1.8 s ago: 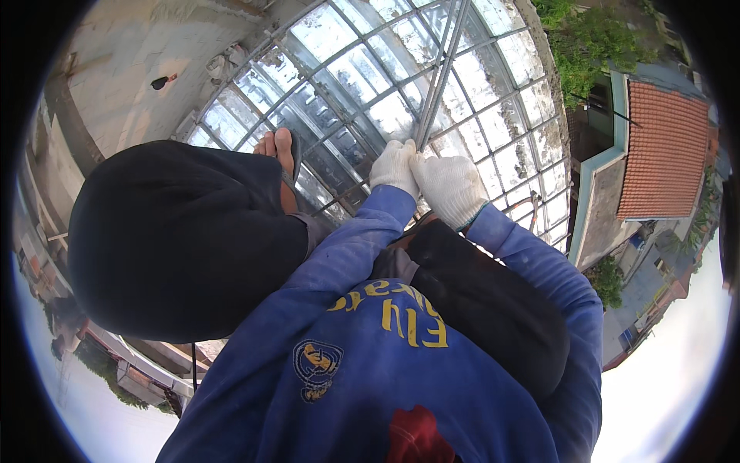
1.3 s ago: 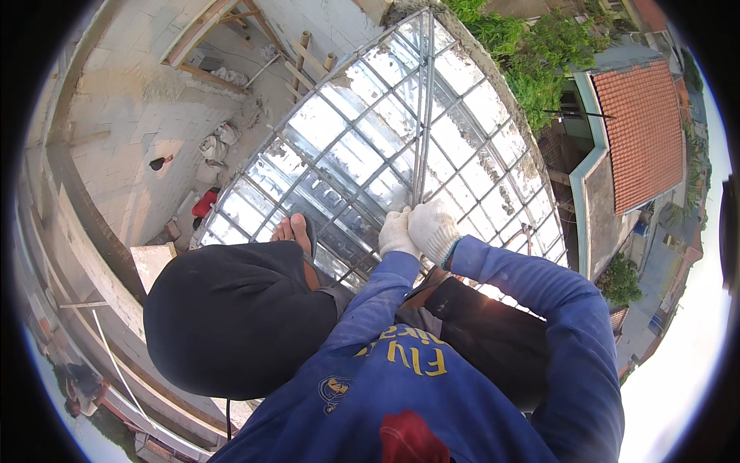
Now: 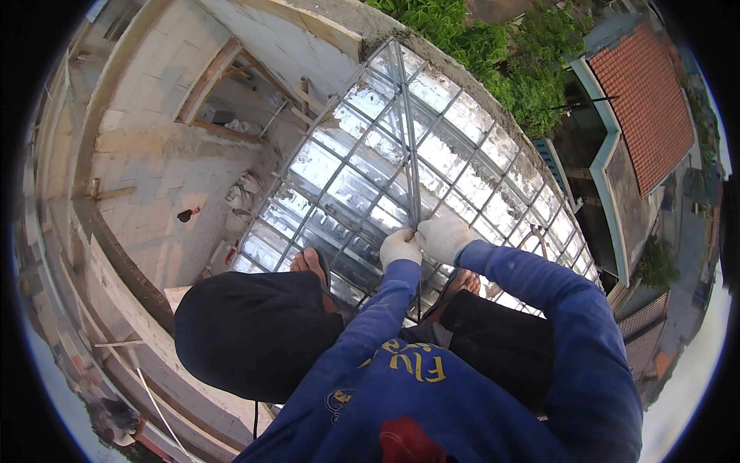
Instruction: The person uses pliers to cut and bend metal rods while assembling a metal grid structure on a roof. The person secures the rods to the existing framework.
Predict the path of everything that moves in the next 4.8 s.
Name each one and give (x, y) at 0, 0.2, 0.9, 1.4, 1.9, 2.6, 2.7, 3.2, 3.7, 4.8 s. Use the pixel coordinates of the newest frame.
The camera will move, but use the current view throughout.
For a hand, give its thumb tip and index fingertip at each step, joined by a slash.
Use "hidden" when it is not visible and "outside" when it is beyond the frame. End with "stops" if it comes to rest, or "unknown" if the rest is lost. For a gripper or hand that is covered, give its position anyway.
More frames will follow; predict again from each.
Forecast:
thin metal tie wire: (415, 233) (417, 234) hidden hidden hidden (420, 229) (419, 229) (415, 231) (415, 231) (432, 259)
right hand: (428, 244)/(428, 242) (420, 234)/(425, 244) (521, 249)/(452, 131) (527, 259)/(482, 136) (510, 133)/(501, 82) (422, 233)/(430, 230) (424, 233)/(433, 231) (420, 235)/(429, 236) (422, 240)/(427, 238) (464, 282)/(458, 287)

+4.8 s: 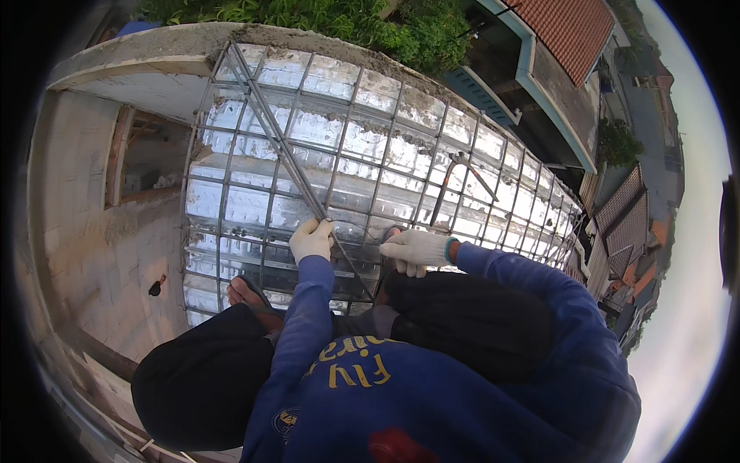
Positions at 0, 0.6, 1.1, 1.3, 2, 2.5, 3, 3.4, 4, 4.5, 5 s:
long-handled metal pliers with orange bands: (458, 176) (458, 176) (474, 180) (528, 154) (323, 271) (277, 256) (268, 260) (262, 269) (301, 248) (279, 261) (280, 269)
thin metal tie wire: (350, 237) (341, 218) (335, 215) (338, 213) (333, 214) (335, 209) (338, 207) hidden hidden hidden hidden
left hand: (328, 220)/(328, 219) (324, 222)/(324, 221) (330, 221)/(328, 219) (332, 218)/(330, 218) (334, 219)/(332, 219) (335, 217)/(332, 216) (335, 215)/(337, 213) (336, 215)/(335, 211) (340, 218)/(332, 211) stops
right hand: (390, 247)/(390, 253) (466, 192)/(475, 193) (486, 167)/(488, 164) (550, 162)/(556, 156) (477, 160)/(430, 143) (400, 206)/(370, 186) (378, 188)/(359, 183) (366, 193)/(355, 188) (390, 200)/(385, 189) (387, 198)/(380, 193) (383, 240)/(388, 220)

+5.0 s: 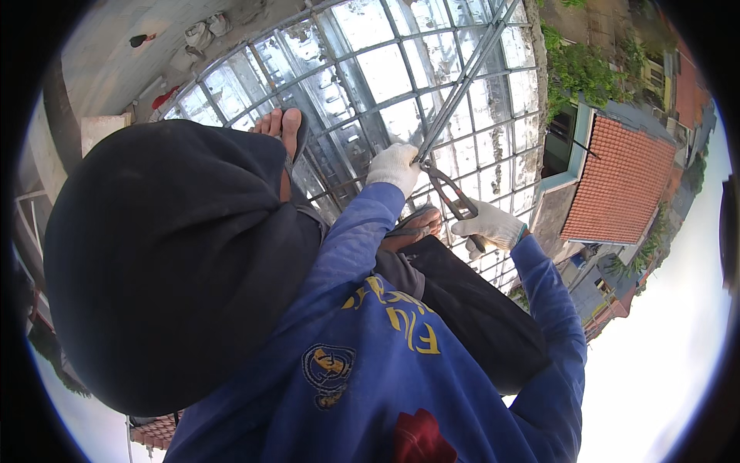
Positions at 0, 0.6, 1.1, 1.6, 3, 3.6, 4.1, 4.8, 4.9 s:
long-handled metal pliers with orange bands: (450, 194) (451, 184) (453, 177) (444, 175) (448, 190) (451, 184) (441, 181) (435, 183) (434, 183)
left hand: (420, 165)/(413, 157) (418, 167)/(410, 155) (418, 166)/(411, 158) (416, 168)/(405, 156) (419, 166)/(408, 157) (417, 166)/(407, 156) (417, 158)/(402, 152) (465, 134)/(484, 118) (464, 135)/(483, 119)
right hand: (455, 225)/(452, 208) (468, 209)/(468, 200) (475, 197)/(476, 190) (457, 186)/(463, 186) (461, 214)/(458, 219) (462, 206)/(472, 202) (449, 196)/(454, 195) (450, 204)/(452, 193) (448, 209)/(449, 196)

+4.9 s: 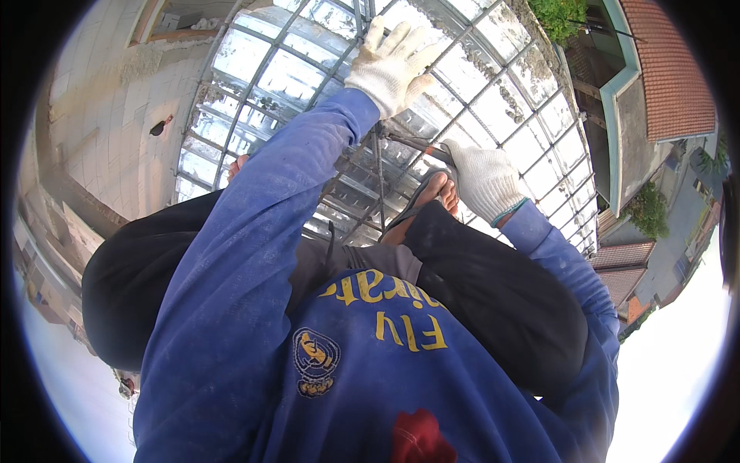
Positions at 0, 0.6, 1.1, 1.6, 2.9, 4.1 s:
long-handled metal pliers with orange bands: (421, 145) (430, 152) (428, 155) (426, 159) (430, 151) (427, 139)
right hand: (448, 168)/(448, 152) (455, 180)/(467, 150) (442, 185)/(453, 203) (438, 178)/(453, 198) (447, 177)/(464, 191) (473, 156)/(474, 145)

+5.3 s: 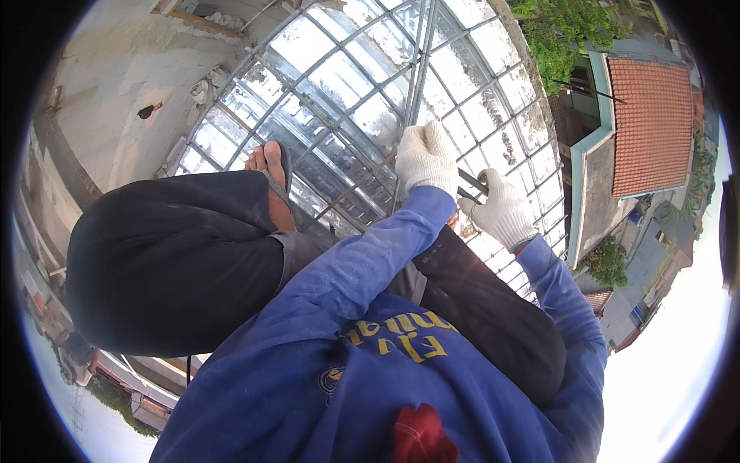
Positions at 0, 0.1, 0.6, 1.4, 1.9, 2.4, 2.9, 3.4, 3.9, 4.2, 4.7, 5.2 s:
long-handled metal pliers with orange bands: (468, 184) (455, 171) (458, 173) (459, 174) (457, 177) (455, 168) (458, 173) (461, 172) (459, 177) (465, 165) (460, 173) (455, 177)
left hand: (433, 123)/(426, 134) (431, 157)/(438, 181) (448, 141)/(458, 155) (447, 142)/(457, 162) (443, 141)/(441, 168) (449, 142)/(457, 148) (464, 163)/(463, 170) (456, 142)/(461, 155) (444, 147)/(448, 167) (442, 138)/(455, 153) (445, 139)/(455, 162) (458, 160)/(443, 171)
right hand: (464, 202)/(485, 178) (471, 195)/(490, 169) (466, 198)/(480, 215) (463, 207)/(472, 217) (470, 202)/(468, 183) (490, 183)/(477, 163) (479, 192)/(472, 169) (465, 199)/(482, 210) (466, 202)/(471, 217) (489, 183)/(499, 172) (472, 202)/(485, 178) (464, 196)/(474, 192)

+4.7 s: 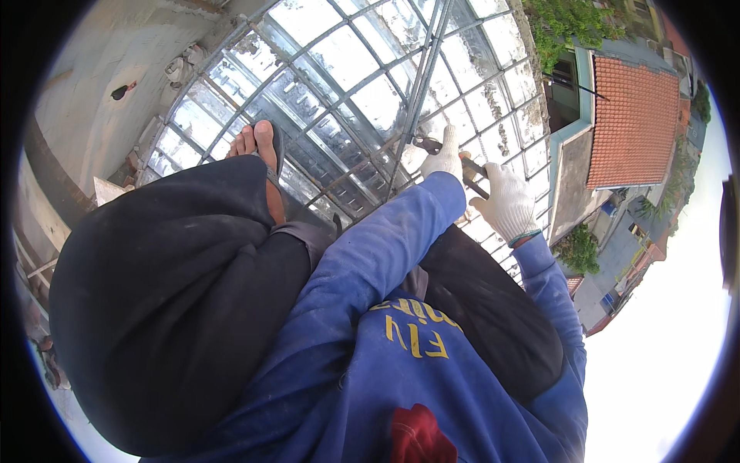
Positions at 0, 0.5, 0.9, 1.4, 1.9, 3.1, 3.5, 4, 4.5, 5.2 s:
long-handled metal pliers with orange bands: (461, 164) (454, 167) (442, 163) (436, 187) (459, 223) (463, 204) (459, 202) (489, 210) (529, 220) (529, 220)
thin metal tie wire: hidden hidden hidden hidden (410, 139) (411, 124) (411, 108) (369, 35) (556, 147) outside
left hand: (450, 128)/(454, 151) (461, 151)/(441, 160) (461, 164)/(424, 160) (428, 170)/(420, 187) (412, 140)/(417, 152) (411, 130)/(417, 141) (418, 116)/(406, 128) (370, 33)/(369, 34) (559, 137)/(548, 139) outside
right hand: (472, 194)/(487, 172) (463, 187)/(472, 184) (447, 212)/(441, 211) (457, 211)/(447, 191) (472, 258)/(460, 236) (464, 233)/(460, 209) (461, 230)/(460, 206) (484, 233)/(492, 216) (530, 197)/(553, 169) (494, 200)/(475, 203)

